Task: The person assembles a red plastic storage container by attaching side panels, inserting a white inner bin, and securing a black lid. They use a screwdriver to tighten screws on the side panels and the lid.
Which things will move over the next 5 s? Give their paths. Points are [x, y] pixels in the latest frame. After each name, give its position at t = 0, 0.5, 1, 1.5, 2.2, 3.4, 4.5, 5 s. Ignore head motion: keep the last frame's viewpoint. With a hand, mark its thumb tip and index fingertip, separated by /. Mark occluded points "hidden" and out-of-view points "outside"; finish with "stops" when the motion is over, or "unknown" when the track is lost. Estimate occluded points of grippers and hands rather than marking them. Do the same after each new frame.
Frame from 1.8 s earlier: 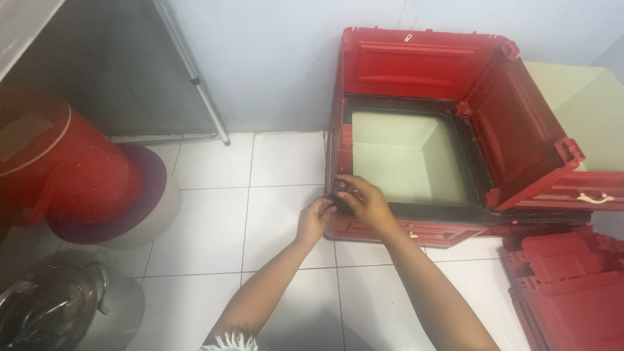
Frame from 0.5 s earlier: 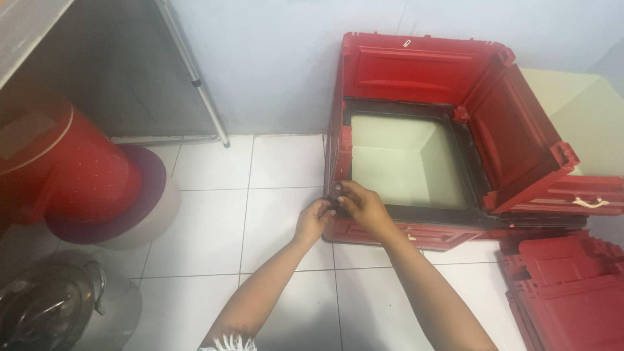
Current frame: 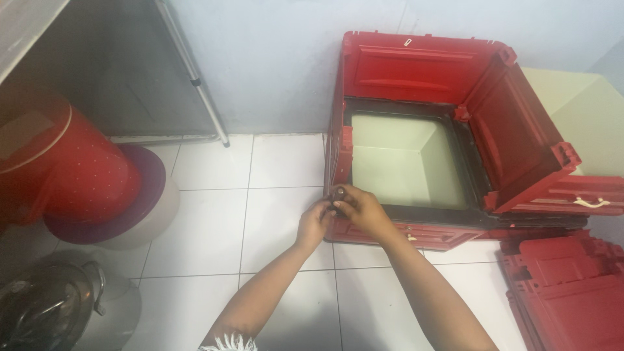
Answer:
red and black handled screwdriver: [338, 195] [343, 193] [339, 197] [348, 192] [370, 216] [453, 212] [458, 211] [596, 234]
left hand: [332, 212]/[329, 202] [332, 212]/[328, 203] [332, 214]/[322, 198] [332, 214]/[323, 196] [332, 212]/[327, 194] [384, 235]/[382, 206] [395, 248]/[402, 208] [486, 273]/[509, 239]
right hand: [336, 203]/[333, 191] [339, 201]/[337, 188] [336, 204]/[336, 192] [339, 201]/[344, 193] [370, 224]/[371, 212] [455, 222]/[465, 213] [486, 224]/[472, 213] [585, 256]/[577, 226]

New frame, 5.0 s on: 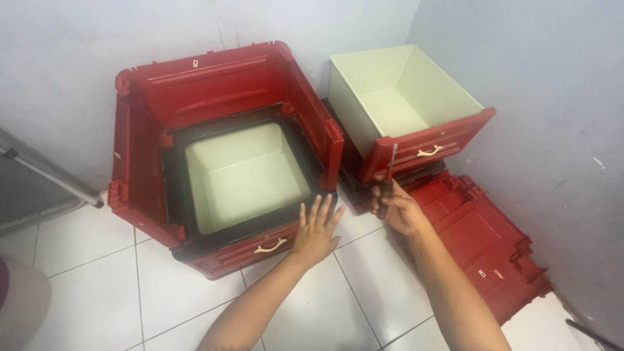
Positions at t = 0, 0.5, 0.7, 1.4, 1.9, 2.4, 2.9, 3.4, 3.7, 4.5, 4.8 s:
red and black handled screwdriver: [388, 179] [404, 147] [398, 145] [444, 150] [475, 137] hidden hidden hidden hidden hidden hidden
white drawer bin with red front: [402, 109] [402, 109] [403, 107] [389, 131] [379, 149] [386, 156] [417, 170] [452, 172] [466, 168] [399, 165] [339, 169]
left hand: [339, 239]/[342, 205] [377, 219]/[379, 187] [380, 211]/[376, 178] [388, 191]/[387, 184] [389, 204]/[377, 194] [351, 199]/[331, 176] [355, 214]/[348, 178] [367, 222]/[360, 186] [366, 229]/[358, 190] [300, 263]/[276, 220] [247, 283]/[213, 240]
right hand: [385, 201]/[377, 178] [401, 158]/[404, 139] [400, 155]/[398, 134] [432, 168]/[445, 141] [470, 155]/[460, 144] [460, 167]/[459, 152] [491, 218]/[493, 197] [530, 247]/[540, 225] [546, 252]/[556, 228] [509, 241]/[513, 210] [456, 229]/[457, 198]

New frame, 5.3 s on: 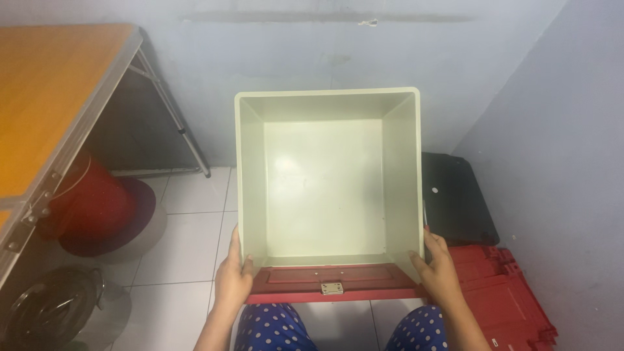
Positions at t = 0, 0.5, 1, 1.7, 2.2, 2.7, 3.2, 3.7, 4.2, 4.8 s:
red and black handled screwdriver: hidden hidden [389, 204] [369, 216] [367, 204] [362, 200] [361, 194] [360, 188] [367, 181] [396, 175]
white drawer bin with red front: [330, 191] [316, 191] [316, 189] [316, 182] [317, 172] [315, 170] [315, 162] stops
left hand: [249, 260]/[236, 223] [243, 236]/[238, 203] [251, 221]/[243, 195] [300, 251]/[296, 218] [298, 236]/[291, 226] [292, 229]/[287, 221] [293, 223]/[287, 216] [295, 218]/[289, 210] [297, 218]/[294, 202] [262, 223]/[257, 174]
right hand: [413, 252]/[418, 227] [386, 232]/[393, 210] [383, 222]/[375, 211] [357, 246]/[355, 230] [354, 233]/[355, 219] [350, 229]/[351, 216] [349, 221]/[349, 209] [348, 214]/[348, 201] [359, 201]/[353, 192] [381, 217]/[394, 175]

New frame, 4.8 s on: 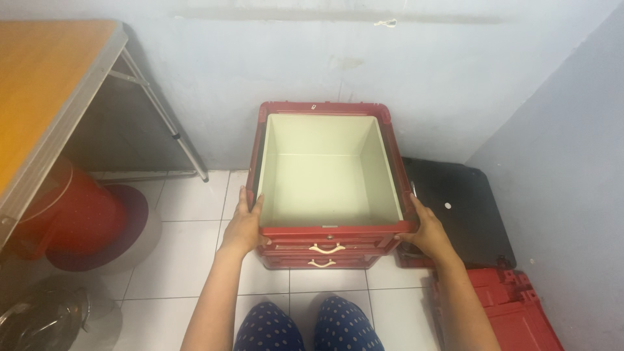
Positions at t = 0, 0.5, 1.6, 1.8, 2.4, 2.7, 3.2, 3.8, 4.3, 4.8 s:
red and black handled screwdriver: [414, 195] [415, 196] [398, 198] [354, 205] [356, 197] [353, 187] [347, 183] [350, 174] [476, 202] [488, 272]
white drawer bin with red front: [327, 177] [326, 170] [327, 183] [327, 180] [328, 177] [323, 169] [315, 167] [309, 168] [286, 181] [286, 181]
left hand: [267, 248]/[261, 193] [269, 236]/[256, 195] [310, 253]/[303, 207] [330, 250]/[330, 228] [329, 238]/[329, 227] [326, 230]/[328, 220] [322, 226]/[324, 212] [332, 220]/[325, 205] [443, 222]/[443, 195] [424, 243]/[407, 225]
right hand: [397, 240]/[412, 194] [394, 230]/[411, 197] [396, 222]/[385, 212] [364, 219]/[350, 213] [359, 210]/[350, 209] [357, 201]/[348, 201] [350, 195]/[342, 195] [350, 188]/[341, 181] [452, 209]/[477, 194] [471, 265]/[476, 263]

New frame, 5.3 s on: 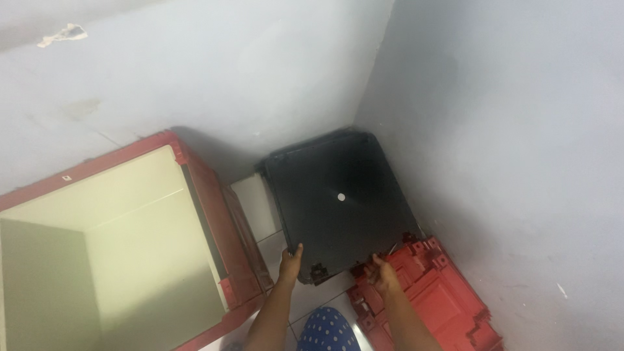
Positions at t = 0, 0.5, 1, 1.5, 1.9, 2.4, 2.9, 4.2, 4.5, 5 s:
red and black handled screwdriver: [384, 258] [383, 258] [387, 276] [405, 277] [394, 271] [308, 289] [235, 307] [281, 240] [271, 224] [273, 248]
black plastic lid panel: [341, 200] [340, 194] [345, 203] [357, 188] [328, 181] [177, 200] [85, 228] [102, 247] [112, 238] [120, 245]
left hand: [301, 242]/[289, 246] [301, 234]/[290, 232] [304, 255]/[293, 245] [300, 273]/[286, 258] [268, 303]/[249, 285] [128, 346]/[111, 323] outside outside [7, 329]/outside outside
right hand: [371, 250]/[369, 251] [373, 246]/[370, 247] [380, 261]/[377, 264] [396, 263]/[394, 263] [384, 259]/[383, 264] [286, 289]/[301, 281] [207, 319]/[228, 284] [262, 252]/[268, 235] [249, 238]/[260, 227] [252, 261]/[249, 247]

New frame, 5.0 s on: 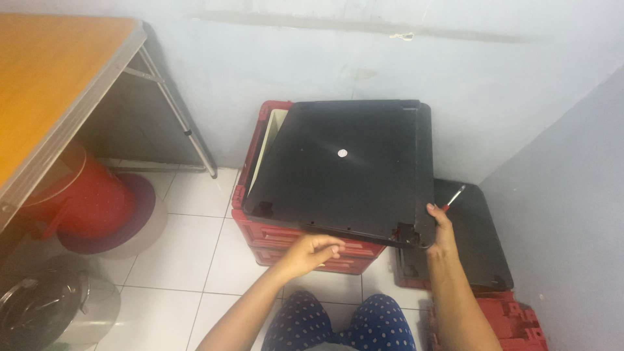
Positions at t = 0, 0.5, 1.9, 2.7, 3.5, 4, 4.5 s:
red and black handled screwdriver: [447, 206] [423, 246] [437, 181] [424, 180] [417, 181] [417, 183] [412, 186]
black plastic lid panel: [341, 164] [348, 165] [330, 159] [325, 159] [325, 158] [324, 159] [320, 159]
left hand: [335, 248]/[341, 241] [335, 230]/[311, 210] [247, 153]/[249, 147] [242, 157]/[241, 149] [243, 156]/[241, 149] [242, 158]/[241, 150] [237, 160]/[239, 152]
right hand: [429, 207]/[422, 202] [406, 243]/[403, 236] [422, 182]/[423, 190] [413, 180]/[414, 186] [408, 184]/[409, 188] [405, 185]/[410, 186] [402, 185]/[407, 190]

